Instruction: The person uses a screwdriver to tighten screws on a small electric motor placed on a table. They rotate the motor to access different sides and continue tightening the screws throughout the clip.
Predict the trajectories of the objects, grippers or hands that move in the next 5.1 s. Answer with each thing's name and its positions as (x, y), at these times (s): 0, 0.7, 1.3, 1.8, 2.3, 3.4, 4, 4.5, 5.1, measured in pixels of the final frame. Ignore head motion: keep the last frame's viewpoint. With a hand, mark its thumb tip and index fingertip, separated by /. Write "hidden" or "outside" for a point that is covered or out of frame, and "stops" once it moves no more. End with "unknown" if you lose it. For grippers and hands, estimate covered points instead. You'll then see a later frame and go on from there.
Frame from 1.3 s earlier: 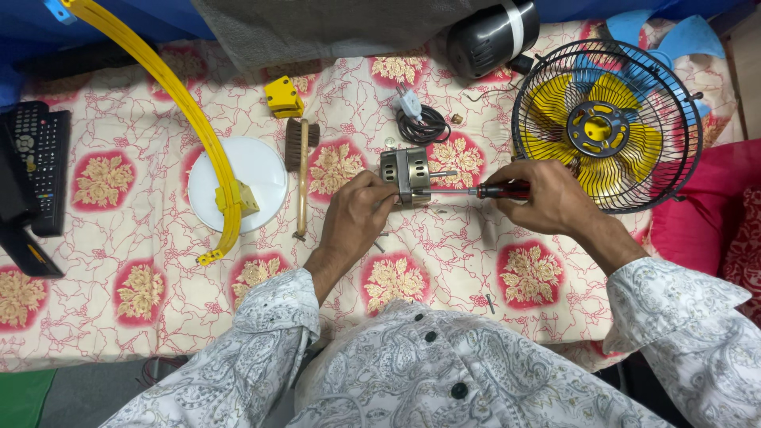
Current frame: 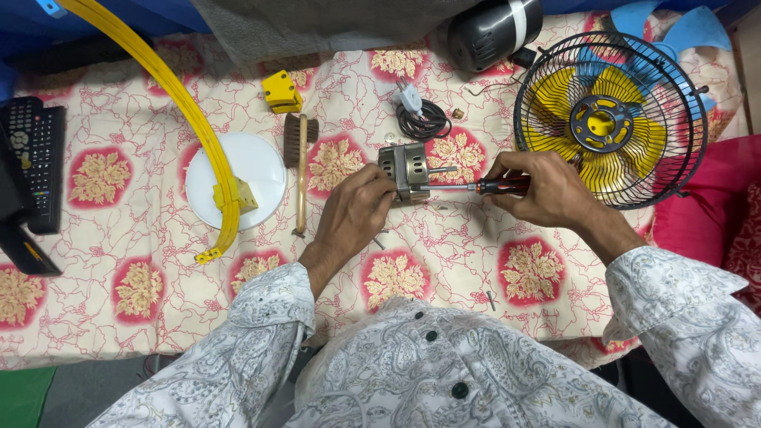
screwdriver with red and black handle: (477, 187) (474, 191) (478, 193) (439, 169) (426, 166) stops
right hand: (493, 202)/(496, 185) (488, 205)/(489, 193) (485, 209)/(491, 199) (420, 193)/(436, 196) (416, 186)/(428, 184) (417, 188)/(429, 192) stops

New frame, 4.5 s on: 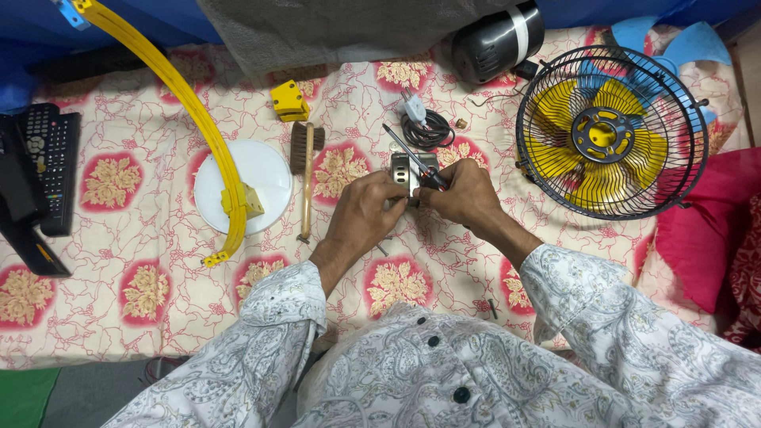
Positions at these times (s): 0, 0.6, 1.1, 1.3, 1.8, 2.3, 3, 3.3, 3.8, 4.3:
screwdriver with red and black handle: (427, 171) (428, 170) (469, 185) (485, 194) (489, 194) (490, 194) (489, 199) (486, 210) (488, 198) (476, 193)
left hand: (403, 201)/(406, 191) (404, 199)/(407, 190) (406, 200)/(405, 191) (405, 204)/(404, 192) (404, 202)/(404, 193) (404, 203)/(405, 193) (401, 201)/(403, 193) (402, 201)/(403, 193) (385, 192)/(388, 177) (315, 158)/(320, 139)
right hand: (420, 195)/(432, 202) (418, 194)/(431, 203) (483, 204)/(476, 191) (497, 210)/(494, 193) (503, 207)/(496, 193) (505, 206)/(496, 192) (497, 216)/(503, 200) (494, 228)/(497, 209) (495, 215)/(490, 208) (476, 210)/(497, 184)

